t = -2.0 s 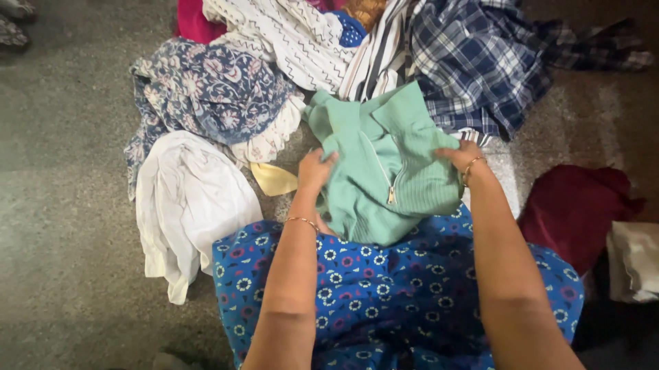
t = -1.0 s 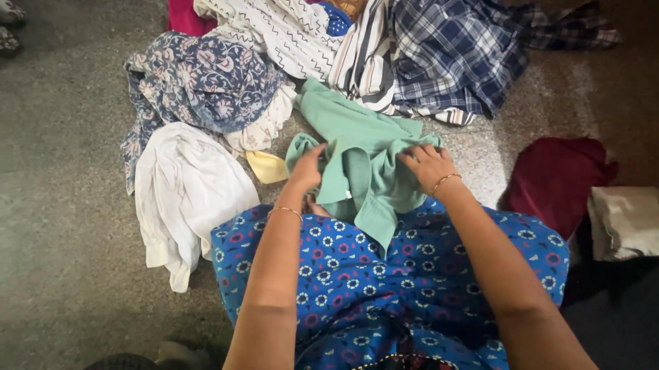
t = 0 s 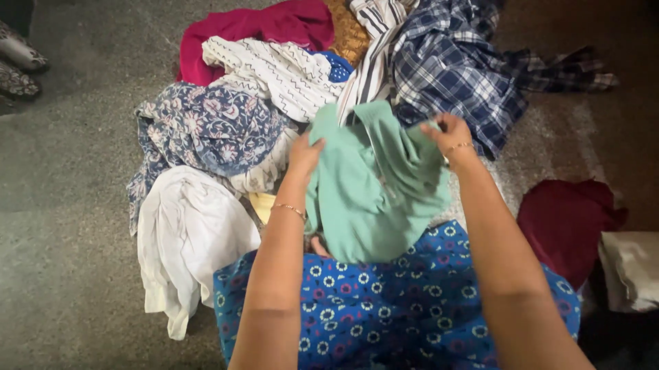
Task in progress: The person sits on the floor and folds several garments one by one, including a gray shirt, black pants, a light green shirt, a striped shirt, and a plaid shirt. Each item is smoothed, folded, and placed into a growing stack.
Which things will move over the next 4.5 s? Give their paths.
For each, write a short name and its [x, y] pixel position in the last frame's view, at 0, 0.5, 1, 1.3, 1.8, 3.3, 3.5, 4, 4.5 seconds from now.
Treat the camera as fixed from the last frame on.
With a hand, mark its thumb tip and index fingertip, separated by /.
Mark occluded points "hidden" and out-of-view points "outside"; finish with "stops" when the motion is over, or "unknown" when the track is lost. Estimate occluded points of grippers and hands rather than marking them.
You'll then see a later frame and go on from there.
light green zip-collar shirt: [376, 185] [389, 177] [373, 217] [363, 202] [347, 206] [364, 218] [363, 218] [368, 201] [386, 208]
left hand: [326, 141]/[322, 134] [362, 104]/[340, 90] [384, 188]/[369, 157] [325, 178]/[316, 168] [326, 209]/[318, 191] [329, 218]/[318, 205] [339, 224]/[332, 205] [417, 221]/[417, 210] [325, 177]/[327, 167]
right hand: [421, 131]/[429, 130] [393, 175]/[410, 148] [409, 162]/[412, 148] [387, 225]/[391, 209] [363, 213]/[349, 192] [393, 226]/[390, 184] [387, 212]/[376, 191] [423, 222]/[424, 185] [443, 216]/[436, 205]

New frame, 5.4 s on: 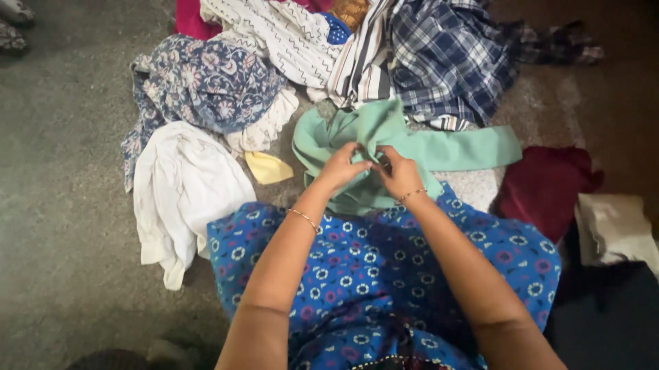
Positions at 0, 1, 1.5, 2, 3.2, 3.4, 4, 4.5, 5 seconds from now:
light green zip-collar shirt: [376, 149] [389, 174] [393, 174] [395, 167] [455, 100] [483, 81] [398, 45] [391, 108] [388, 109]
left hand: [369, 163]/[366, 149] [370, 207]/[366, 174] [381, 155]/[372, 145] [377, 152]/[382, 134] [497, 146]/[467, 128] [468, 119]/[446, 105] outside [350, 138]/[352, 129] [314, 121]/[313, 105]
right hand: [376, 163]/[383, 148] [396, 219]/[413, 210] [413, 165]/[420, 149] [418, 134]/[417, 117] [518, 92]/[587, 33] [564, 97]/[647, 50] [487, 95]/[539, 57] [481, 130]/[512, 112] [481, 132]/[514, 116]

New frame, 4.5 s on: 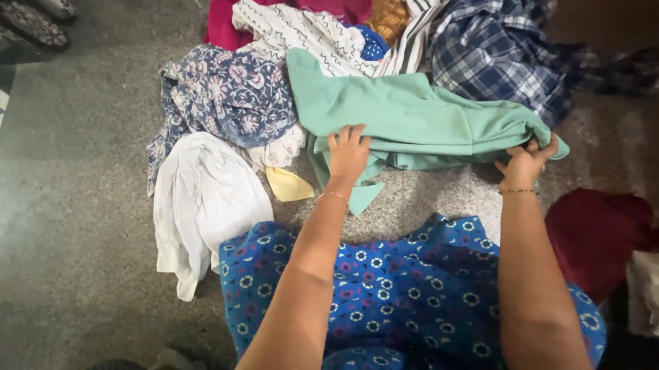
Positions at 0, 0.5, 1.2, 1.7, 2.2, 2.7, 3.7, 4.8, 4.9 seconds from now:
light green zip-collar shirt: [412, 118] [409, 119] [410, 128] [407, 131] [350, 122] outside [423, 70] [393, 62] [394, 74]
left hand: [364, 147]/[367, 138] [327, 127]/[328, 110] [309, 75]/[307, 78] [302, 41]/[303, 33] [269, 43]/[267, 34] outside [385, 88]/[403, 75] [358, 163]/[355, 145] [358, 159]/[356, 142]
right hand: [512, 149]/[551, 132] [512, 151]/[554, 135] [537, 149]/[580, 143] [520, 140]/[542, 126] [372, 35]/[374, 6] unknown

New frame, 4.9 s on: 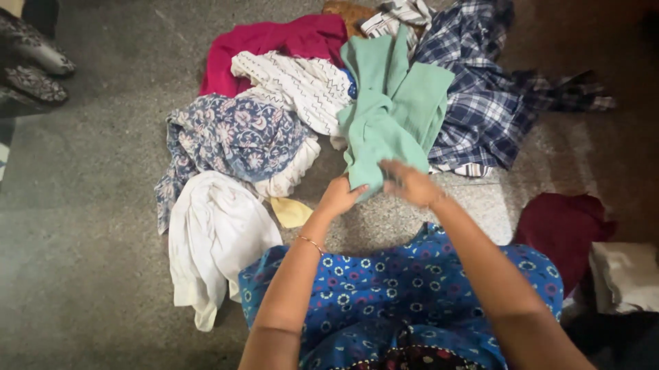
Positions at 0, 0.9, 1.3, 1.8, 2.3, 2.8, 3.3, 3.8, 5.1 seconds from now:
light green zip-collar shirt: [391, 115] [410, 170] [442, 209] [465, 260] [436, 245] [430, 229] [442, 219] [425, 235] [419, 195]
left hand: [368, 190]/[364, 174] [391, 256]/[404, 246] [396, 244]/[411, 239] [439, 350]/[452, 344] [405, 230]/[402, 217] [431, 166]/[437, 158] [447, 163]/[455, 157] [388, 225]/[386, 223] [431, 265]/[434, 259]
right hand: [383, 185]/[380, 152] [458, 221]/[481, 202] [507, 251]/[539, 244] outside [471, 201]/[489, 199] [464, 185]/[465, 187] [470, 172]/[464, 157] [426, 207]/[435, 196] [400, 208]/[392, 197]

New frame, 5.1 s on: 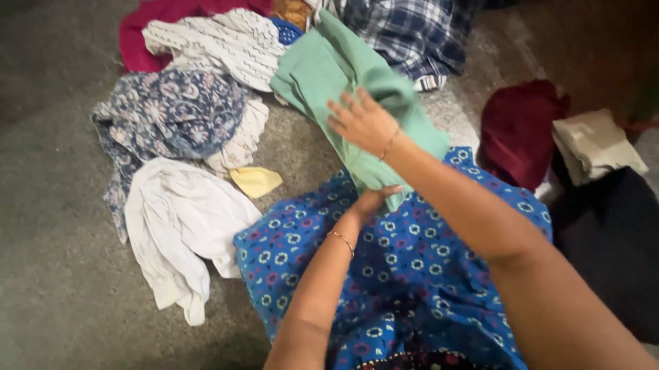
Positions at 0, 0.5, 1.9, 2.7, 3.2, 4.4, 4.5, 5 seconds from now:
light green zip-collar shirt: [371, 118] [371, 118] [398, 171] [650, 229] [645, 233] stops
white and gray striped shirt: [324, 8] [324, 8] [324, 8] [324, 8] [324, 8] [324, 8] [331, 46] [323, 49]
left hand: [398, 188]/[401, 183] [367, 160]/[367, 166] [396, 194]/[411, 190] [464, 194]/[468, 174] [419, 183]/[418, 165] [307, 158]/[299, 149] [307, 156]/[300, 146] [322, 140]/[287, 112]
right hand: [347, 130]/[337, 119] [418, 165]/[398, 155] [421, 179]/[431, 165] outside outside [371, 124]/[375, 77] [373, 123]/[377, 80] [312, 134]/[304, 126]

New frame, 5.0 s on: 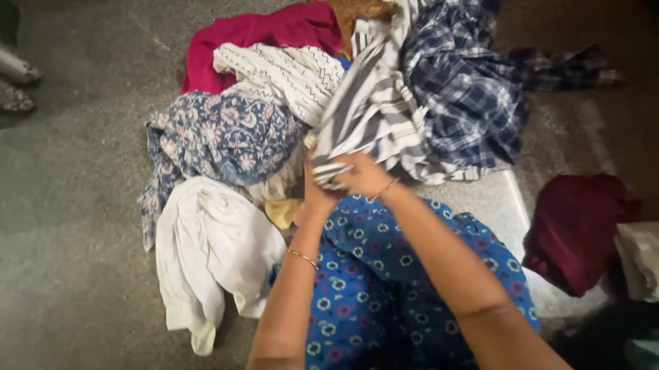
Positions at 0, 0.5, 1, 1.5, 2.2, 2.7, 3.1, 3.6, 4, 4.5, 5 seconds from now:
white and gray striped shirt: [371, 113] [369, 129] [359, 168] [379, 90] [361, 137] [363, 136] [387, 130] [369, 148] [366, 148] [355, 205] [375, 198]
left hand: [347, 182]/[318, 149] [342, 131]/[324, 113] [306, 160]/[267, 134] [348, 143]/[330, 133] [324, 187]/[322, 171] [313, 188]/[308, 176] [388, 215]/[367, 166] [348, 211]/[347, 194] [335, 226]/[341, 211] [351, 206]/[355, 176] [360, 282]/[363, 265]
right hand: [339, 176]/[332, 166] [407, 186]/[418, 142] [420, 142]/[418, 130] [386, 174]/[383, 131] [366, 207]/[355, 193] [401, 146]/[405, 151] [417, 182]/[411, 174] [374, 217]/[373, 204] [366, 214]/[368, 197] outside [410, 85]/[423, 60]

